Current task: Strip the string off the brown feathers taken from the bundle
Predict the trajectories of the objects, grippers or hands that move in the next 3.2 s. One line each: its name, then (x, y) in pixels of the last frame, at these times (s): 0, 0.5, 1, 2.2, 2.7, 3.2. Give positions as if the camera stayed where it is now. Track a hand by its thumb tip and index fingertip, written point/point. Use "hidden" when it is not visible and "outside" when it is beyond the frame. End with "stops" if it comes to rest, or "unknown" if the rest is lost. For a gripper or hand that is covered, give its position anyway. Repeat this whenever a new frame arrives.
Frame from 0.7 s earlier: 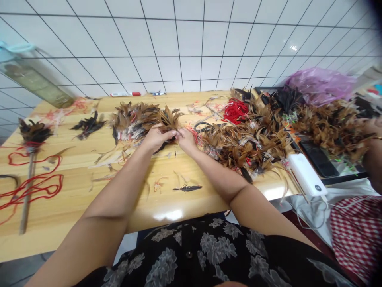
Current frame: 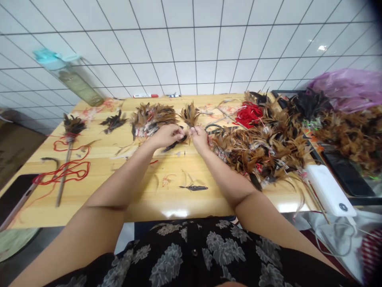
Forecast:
single black feather: (195, 188) (195, 188) (180, 167) stops
left hand: (183, 138)/(182, 137) (179, 185)/(186, 173) (169, 158)/(173, 160) unknown

